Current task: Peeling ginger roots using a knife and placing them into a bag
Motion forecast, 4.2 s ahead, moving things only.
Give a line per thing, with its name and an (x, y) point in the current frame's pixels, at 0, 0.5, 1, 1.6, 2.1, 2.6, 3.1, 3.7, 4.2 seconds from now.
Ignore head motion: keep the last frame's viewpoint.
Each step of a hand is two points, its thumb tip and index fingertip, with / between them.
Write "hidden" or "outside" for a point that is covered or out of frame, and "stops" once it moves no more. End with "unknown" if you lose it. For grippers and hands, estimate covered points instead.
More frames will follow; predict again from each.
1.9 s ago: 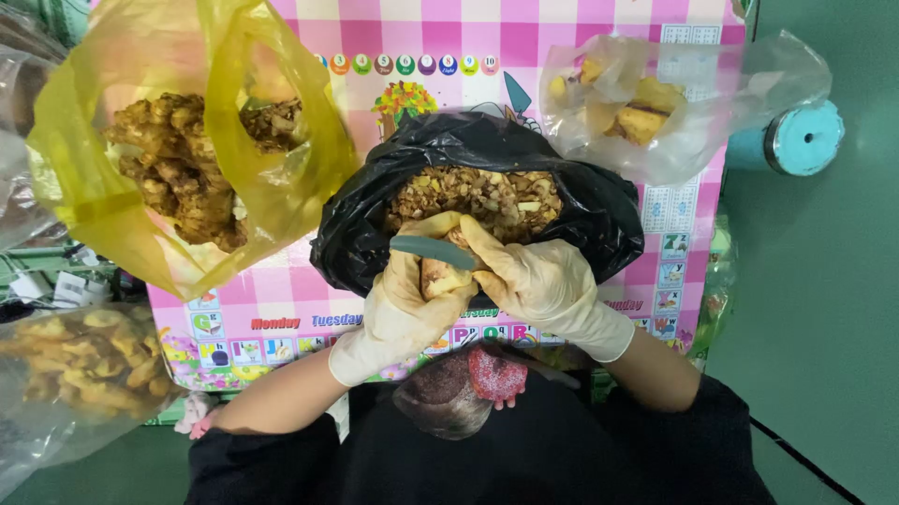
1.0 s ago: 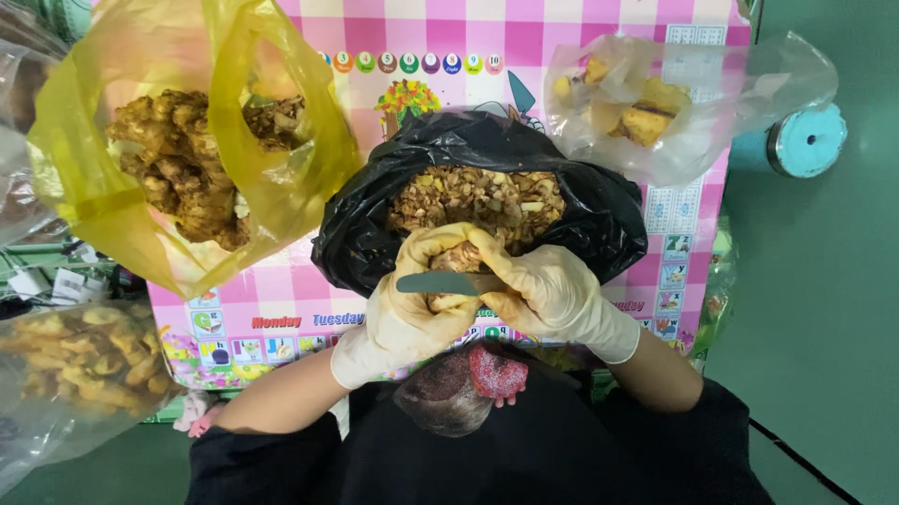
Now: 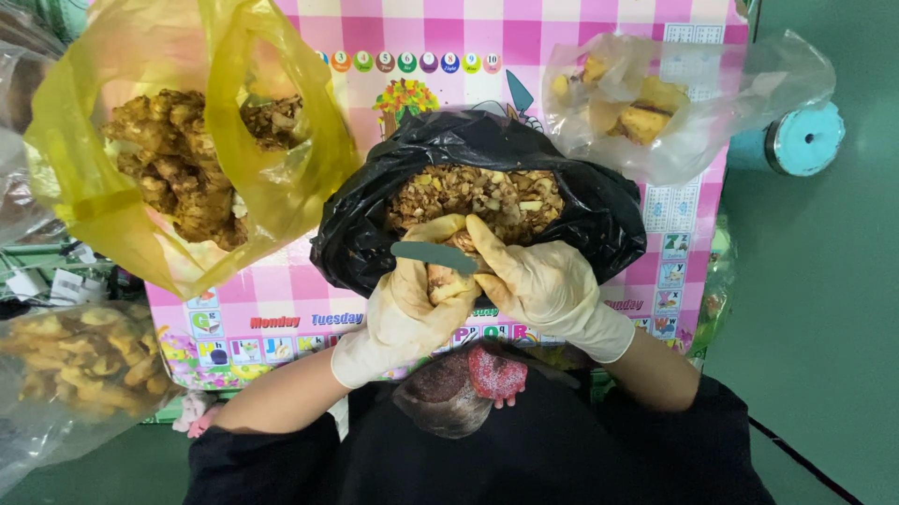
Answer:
small paring knife: (452, 258) (463, 250) (452, 260) (453, 260) (447, 247) (444, 232) (448, 240) (474, 215) (462, 245)
partly peeled ginger piece: (449, 278) (450, 271) (451, 278) (448, 276) (445, 265) (438, 256) (437, 254) (438, 240) (455, 245)
left hand: (470, 296)/(454, 256) (478, 287)/(456, 245) (485, 290)/(452, 249) (478, 306)/(458, 271) (455, 292)/(460, 239) (444, 274)/(445, 256) (434, 282)/(451, 227) (456, 280)/(460, 209) (451, 231)/(472, 221)
right hand: (486, 279)/(467, 219) (496, 276)/(478, 232) (489, 277)/(470, 226) (490, 275)/(462, 217) (491, 266)/(463, 223) (477, 257)/(467, 223) (479, 263)/(468, 242) (506, 254)/(490, 217) (502, 281)/(488, 207)

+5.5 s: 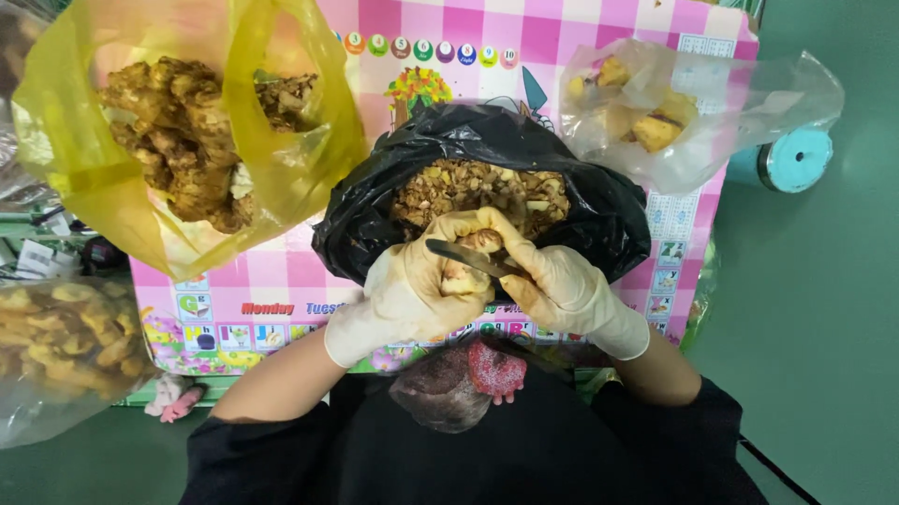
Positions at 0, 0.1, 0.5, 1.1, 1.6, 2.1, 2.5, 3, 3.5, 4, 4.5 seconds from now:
small paring knife: (475, 260) (476, 264) (463, 250) (482, 218) (490, 220) (480, 264) (465, 254) (469, 263) (461, 251) (465, 239) (469, 265)
partly peeled ginger piece: (468, 267) (470, 267) (462, 264) (446, 235) (455, 241) (465, 260) (461, 261) (464, 262) (459, 261) (456, 255) (466, 262)
left hand: (464, 258)/(471, 228) (474, 281)/(482, 232) (470, 291)/(468, 246) (485, 266)/(457, 208) (495, 273)/(477, 202) (489, 298)/(491, 217) (484, 272)/(481, 231) (500, 286)/(483, 235) (484, 265)/(482, 244) (506, 259)/(493, 243) (501, 292)/(475, 237)
right hand: (517, 291)/(496, 215) (518, 292)/(497, 218) (500, 274)/(487, 209) (516, 254)/(496, 207) (517, 263)/(509, 203) (520, 290)/(504, 216) (500, 276)/(484, 224) (504, 281)/(489, 220) (493, 264)/(483, 220) (498, 253)/(483, 211) (503, 291)/(494, 210)

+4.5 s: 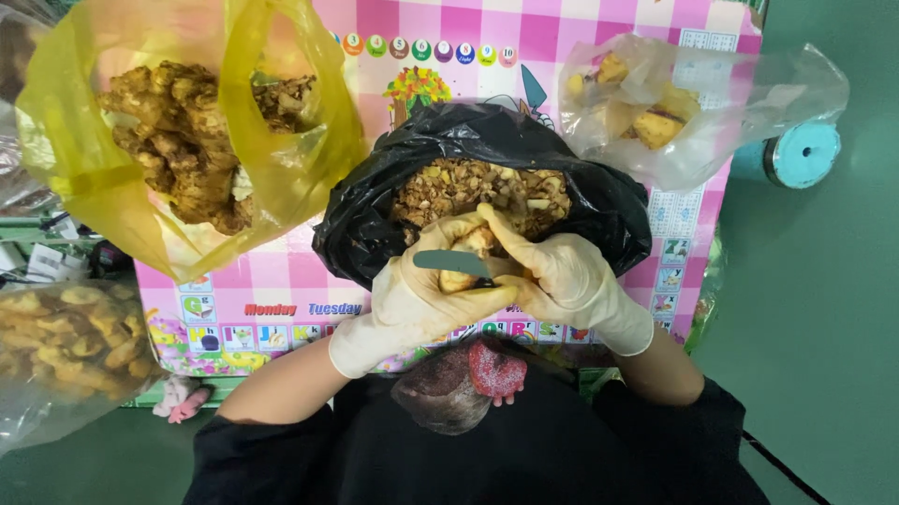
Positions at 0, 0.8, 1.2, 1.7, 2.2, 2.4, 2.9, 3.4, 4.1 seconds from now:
small paring knife: (469, 264) (464, 245) (464, 258) (465, 253) (458, 265) (454, 273) (462, 261) (456, 270) (463, 252)
partly peeled ginger piece: (465, 260) (460, 261) (460, 264) (461, 267) (460, 275) (458, 278) (463, 275) (461, 275) (469, 269)
left hand: (500, 289)/(474, 234) (495, 277)/(491, 244) (495, 281)/(478, 239) (499, 277)/(496, 250) (495, 284)/(476, 258) (496, 285)/(474, 253) (493, 291)/(477, 275) (489, 291)/(490, 265) (496, 276)/(487, 241)
right hand: (503, 289)/(493, 208) (494, 251)/(481, 211) (505, 280)/(488, 218) (493, 267)/(481, 219) (484, 267)/(477, 226) (489, 276)/(476, 233) (493, 279)/(476, 221) (496, 274)/(473, 240) (496, 275)/(490, 218)

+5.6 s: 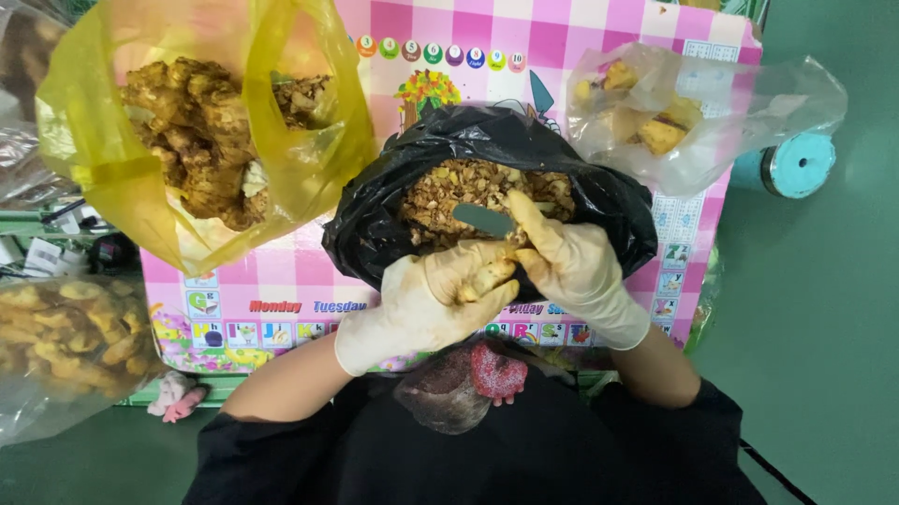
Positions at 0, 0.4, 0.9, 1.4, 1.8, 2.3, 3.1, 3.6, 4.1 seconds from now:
small paring knife: (497, 223) (491, 199) (495, 212) (494, 213) (496, 216) (491, 244) (486, 251) stops
partly peeled ginger piece: (486, 276) (471, 250) stops
left hand: (504, 288)/(506, 256) (493, 266)/(484, 221) (495, 263)/(478, 215) (495, 266)/(478, 214) (501, 269)/(476, 218) (488, 268)/(491, 212) (479, 256)/(485, 197) (474, 264)/(481, 200) (467, 255)/(482, 200)
right hand: (516, 250)/(517, 198) (520, 248)/(512, 208) (518, 252)/(509, 204) (519, 255)/(516, 196) (516, 255)/(506, 210) (526, 271)/(516, 195) (518, 286)/(502, 205) stops

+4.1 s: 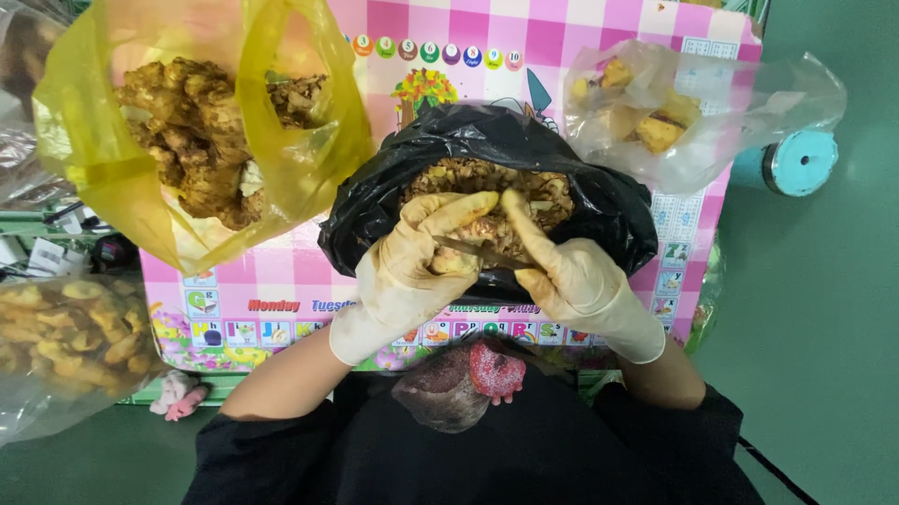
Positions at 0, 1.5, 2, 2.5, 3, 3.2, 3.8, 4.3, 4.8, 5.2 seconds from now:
small paring knife: (480, 252) (488, 238) (474, 257) (493, 235) (474, 259) (476, 267) (474, 255) (486, 232) (480, 234) (477, 249)
right hand: (517, 282)/(499, 208) (530, 253)/(509, 245) (511, 259)/(505, 252) (514, 249)/(512, 242) (515, 262)/(502, 248) (527, 272)/(498, 248) (520, 252)/(514, 243) (529, 248)/(511, 220) (522, 264)/(502, 234) (522, 255)/(509, 249)

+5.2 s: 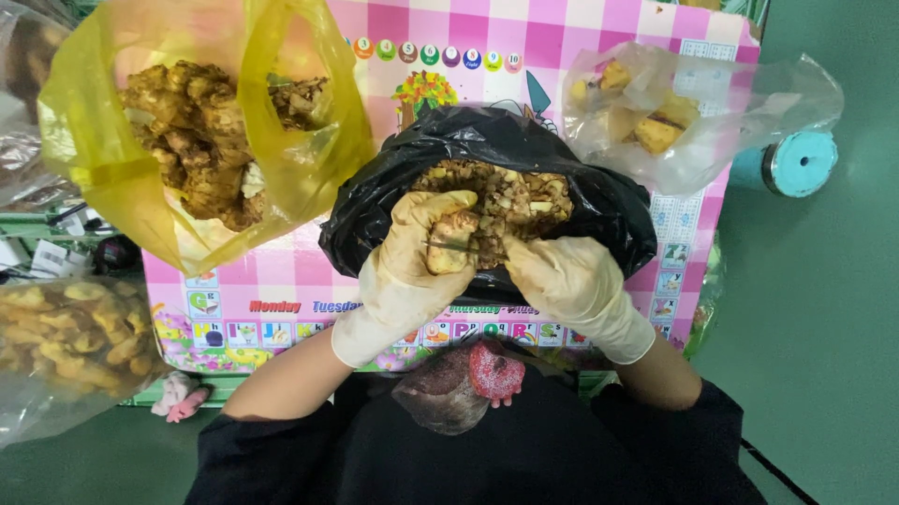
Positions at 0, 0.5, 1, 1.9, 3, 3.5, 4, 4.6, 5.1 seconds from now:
small paring knife: (475, 250) (478, 259) (482, 257) (485, 250) (501, 217) (474, 274) (470, 266) (473, 259) (470, 253)
partly peeled ginger piece: (451, 241) (457, 251) (457, 250) (453, 244) (476, 229) (474, 238) stops
left hand: (474, 257)/(462, 198) (474, 264)/(469, 205) (477, 267)/(467, 207) (481, 255)/(465, 200) (502, 282)/(486, 181) (499, 298)/(477, 187) (488, 283)/(472, 195) (491, 282)/(475, 194) (493, 275)/(485, 202)
right hand: (519, 255)/(507, 250) (521, 274)/(524, 288) (519, 265)/(526, 282) (520, 264)/(502, 243) (524, 260)/(522, 196) (497, 298)/(499, 228) (494, 278)/(494, 242) (503, 277)/(500, 240) (499, 270)/(497, 247)

